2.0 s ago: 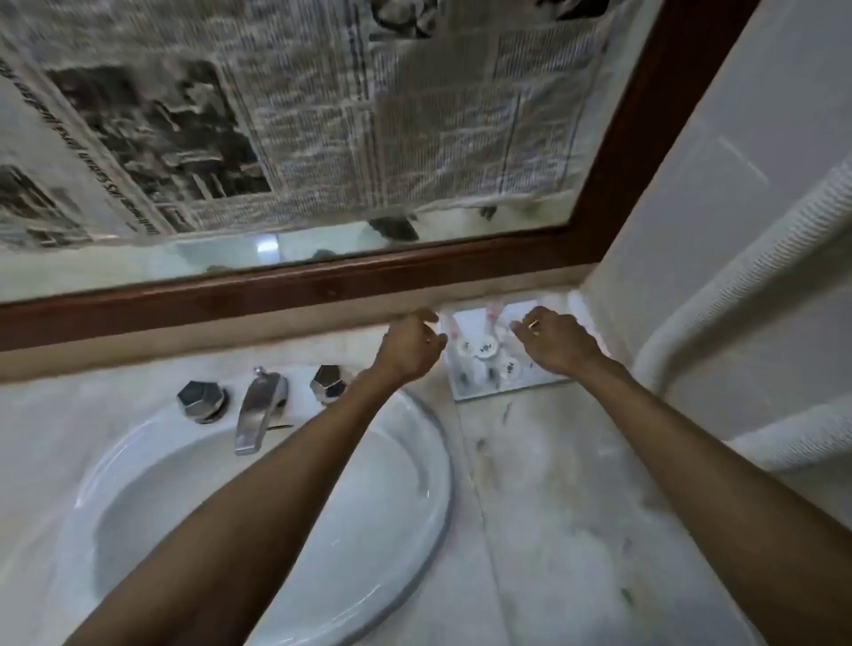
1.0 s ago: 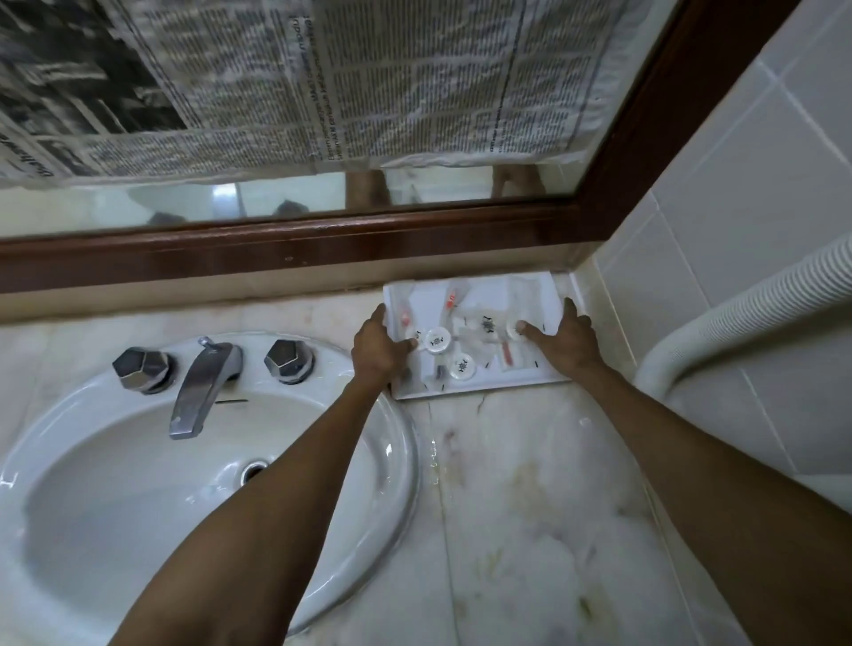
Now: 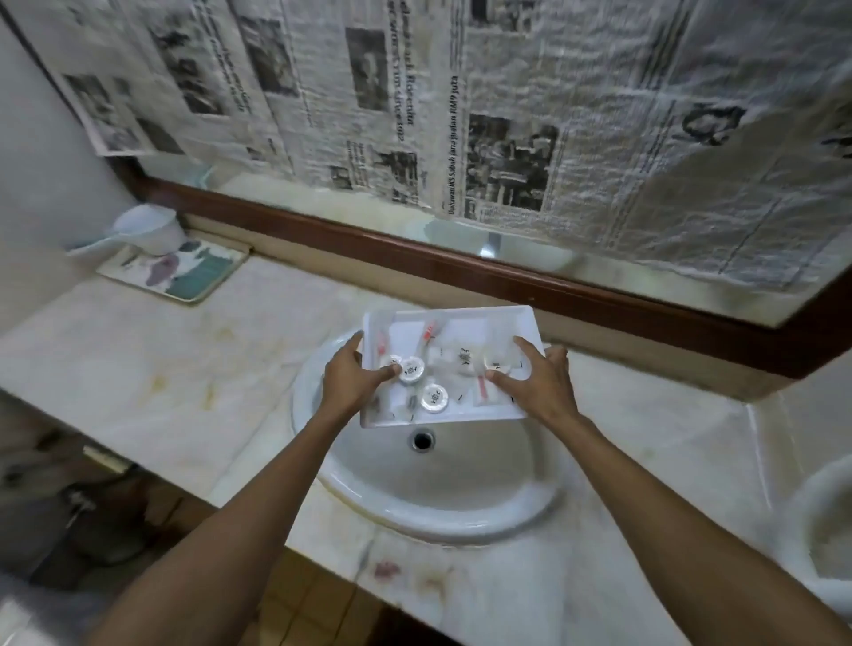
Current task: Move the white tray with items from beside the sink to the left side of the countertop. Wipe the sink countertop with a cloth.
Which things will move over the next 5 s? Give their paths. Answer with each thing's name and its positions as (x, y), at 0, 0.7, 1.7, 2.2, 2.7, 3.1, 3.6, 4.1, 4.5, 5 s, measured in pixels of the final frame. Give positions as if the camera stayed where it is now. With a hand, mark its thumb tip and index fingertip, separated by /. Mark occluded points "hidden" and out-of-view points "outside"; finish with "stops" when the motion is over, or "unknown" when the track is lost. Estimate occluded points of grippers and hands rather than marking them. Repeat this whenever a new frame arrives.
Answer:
white tray with toiletries: (453, 365) (159, 375) (70, 353) (57, 344) (58, 340) (56, 338) stops
green cleaning cloth: (200, 277) (200, 277) (200, 277) (200, 277) (200, 277) (200, 277) (200, 277) (202, 277) (204, 246) (255, 278)
left hand: (402, 364)/(368, 333) (84, 387)/(56, 372) (6, 364)/outside outside outside outside (137, 274)/(139, 268) (193, 271)/(194, 266) (202, 234)/(207, 223) (268, 275)/(276, 263)
right hand: (487, 372)/(516, 339) (180, 370)/(239, 327) (82, 335)/(120, 297) (78, 341)/(91, 285) (91, 328)/(93, 282) (93, 327)/(92, 289) (183, 278)/(190, 263) (236, 285)/(252, 276) (259, 282)/(283, 280) (293, 291)/(315, 282)

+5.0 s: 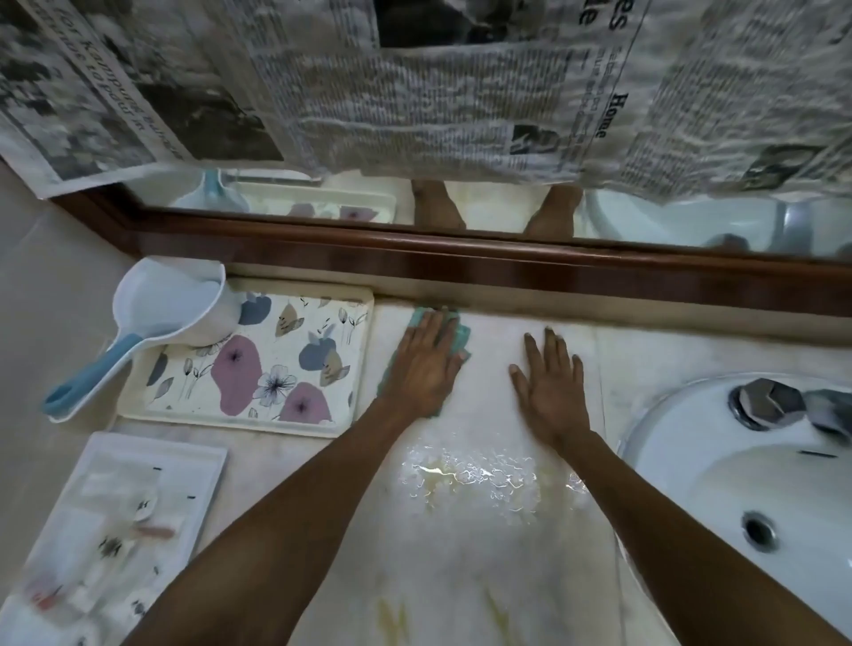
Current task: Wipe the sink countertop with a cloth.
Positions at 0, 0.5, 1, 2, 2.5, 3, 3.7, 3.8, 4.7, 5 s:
green cleaning cloth: (425, 354) (439, 349) (472, 348) (526, 511) (568, 523) (466, 480) (423, 457) (434, 499) (289, 639) (353, 640)
left hand: (461, 349)/(450, 318) (472, 333)/(452, 307) (505, 346)/(495, 315) (547, 550)/(571, 516) (607, 564)/(623, 523) (503, 501)/(510, 462) (448, 458)/(452, 424) (464, 515)/(477, 477) outside/(332, 612) outside/(401, 612)
right hand: (517, 367)/(531, 336) (533, 370)/(536, 341) (645, 377)/(652, 364) (653, 416)/(660, 398) (663, 487)/(680, 454) (625, 510)/(651, 475) (541, 474)/(554, 442) (542, 472)/(555, 440) (430, 539)/(443, 493) (429, 547)/(442, 504)

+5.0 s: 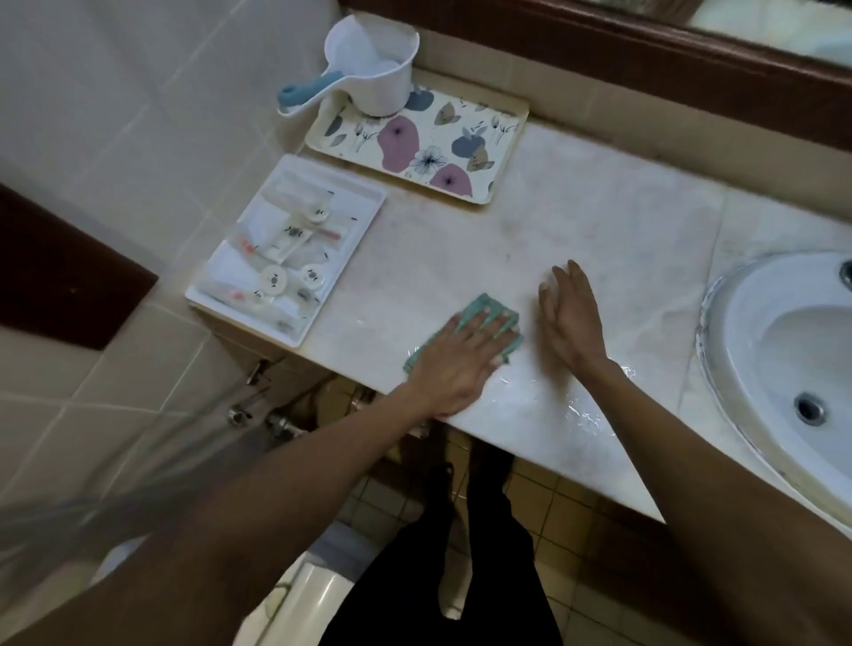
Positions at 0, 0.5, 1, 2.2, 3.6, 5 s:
green cleaning cloth: (466, 338) (380, 291) (379, 291) (567, 414) (717, 465) outside
left hand: (497, 357)/(510, 326) (408, 292)/(406, 262) (405, 295)/(404, 264) (575, 445)/(603, 420) (771, 490)/(750, 437) outside
right hand: (546, 286)/(558, 270) (487, 311)/(499, 286) (487, 314)/(498, 283) (805, 427)/(789, 451) outside/(839, 477) outside

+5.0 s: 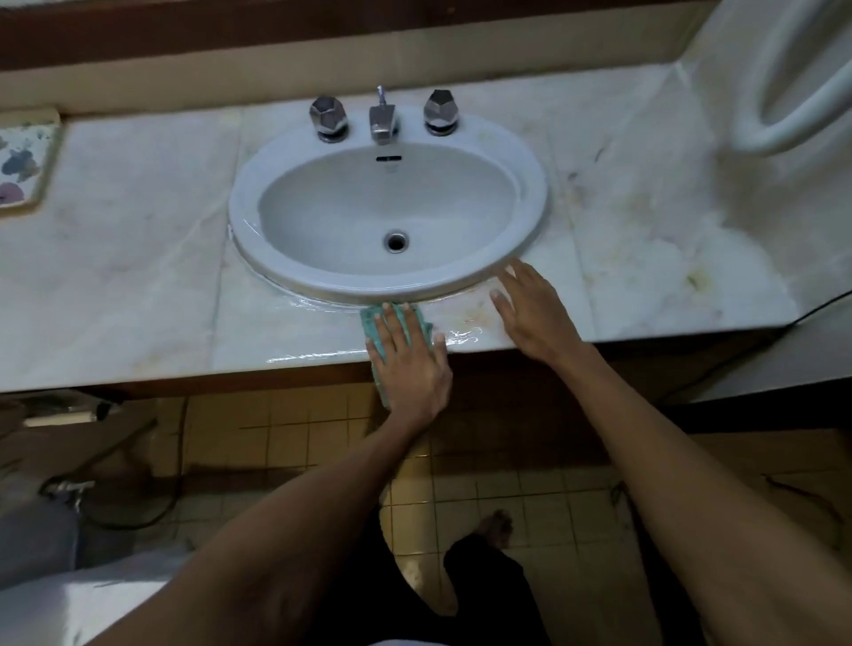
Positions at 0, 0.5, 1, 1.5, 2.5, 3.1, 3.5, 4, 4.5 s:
green cleaning cloth: (397, 344) (488, 324) (561, 308) (648, 274) (661, 258) (679, 273) (718, 207) (750, 295) (679, 303)
left hand: (436, 334)/(402, 307) (505, 347)/(518, 314) (576, 334)/(587, 303) (670, 297)/(674, 267) (671, 278)/(688, 258) (688, 295)/(709, 275) (750, 217)/(744, 192) (775, 322)/(797, 302) (681, 328)/(713, 310)
right hand: (497, 292)/(500, 270) (621, 325)/(621, 305) (674, 337)/(672, 324) (710, 337)/(753, 323) (786, 353)/(784, 341) (796, 334)/(789, 322) (801, 327)/(794, 316) (831, 348)/(821, 338) (785, 324)/(777, 314)

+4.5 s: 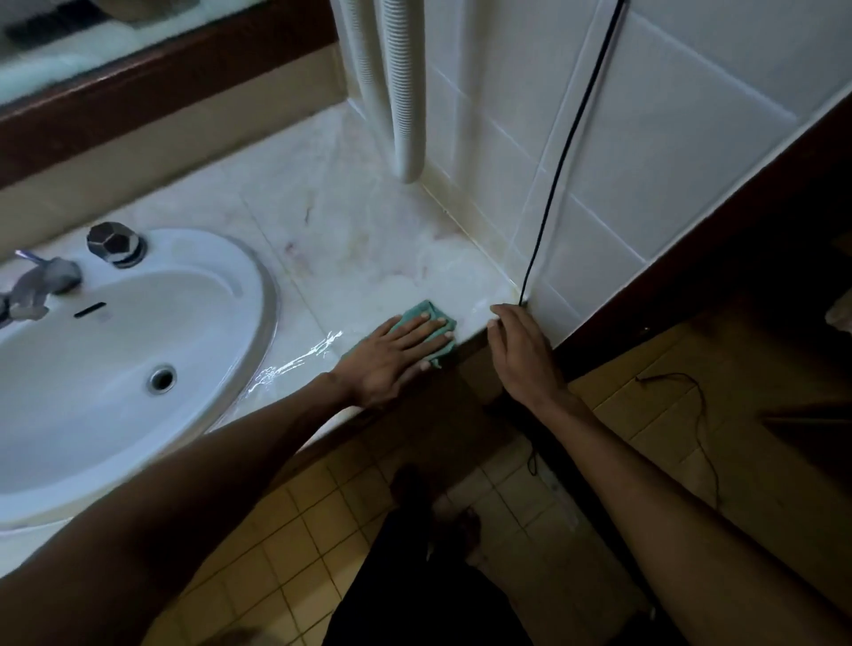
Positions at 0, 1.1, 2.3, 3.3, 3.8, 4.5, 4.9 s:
green cleaning cloth: (414, 338) (318, 263) (225, 191) (200, 182) (305, 124) (199, 181) (295, 208)
left hand: (425, 361)/(445, 330) (335, 278)/(340, 250) (242, 184)/(221, 172) (218, 180)/(211, 160) (321, 125)/(322, 108) (216, 178)/(215, 161) (325, 207)/(322, 185)
right hand: (494, 322)/(492, 311) (434, 259)/(438, 241) (366, 220)/(372, 202) (335, 182)/(351, 166) (333, 180)/(350, 162) (334, 182)/(349, 166) (361, 211)/(370, 190)

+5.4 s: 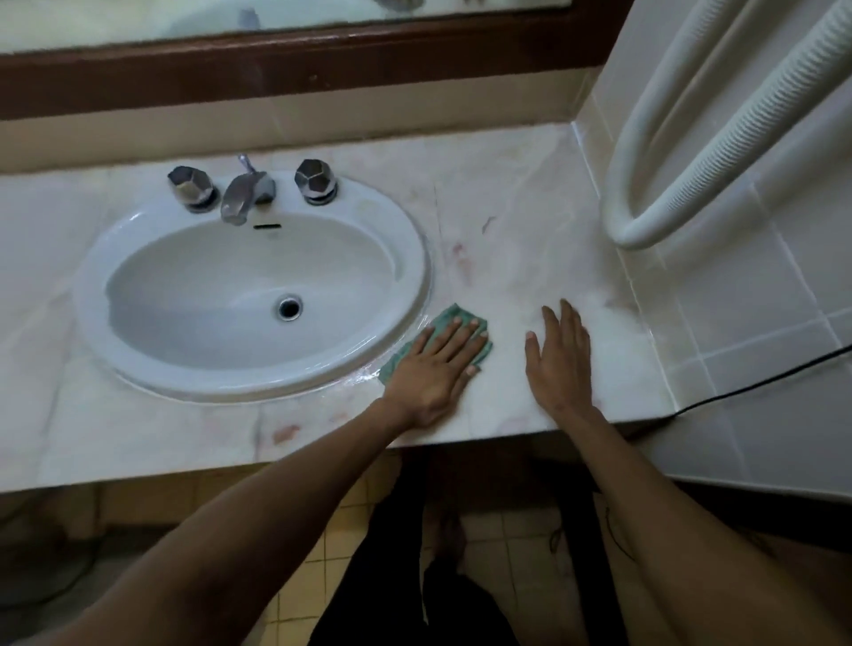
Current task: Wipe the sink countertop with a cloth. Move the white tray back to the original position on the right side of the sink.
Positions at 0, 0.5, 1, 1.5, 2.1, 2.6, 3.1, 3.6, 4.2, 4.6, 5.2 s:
green cleaning cloth: (437, 346) (310, 422) (37, 439) outside outside outside outside outside outside outside outside
left hand: (472, 366)/(482, 333) (343, 435)/(352, 396) (76, 423)/(62, 392) outside (28, 453)/(25, 415) outside outside outside outside outside outside
right hand: (534, 336)/(548, 312) (369, 357)/(370, 323) (202, 370)/(216, 371) (81, 366)/(107, 343) (38, 362)/(47, 329) outside outside outside outside/(4, 260) outside outside

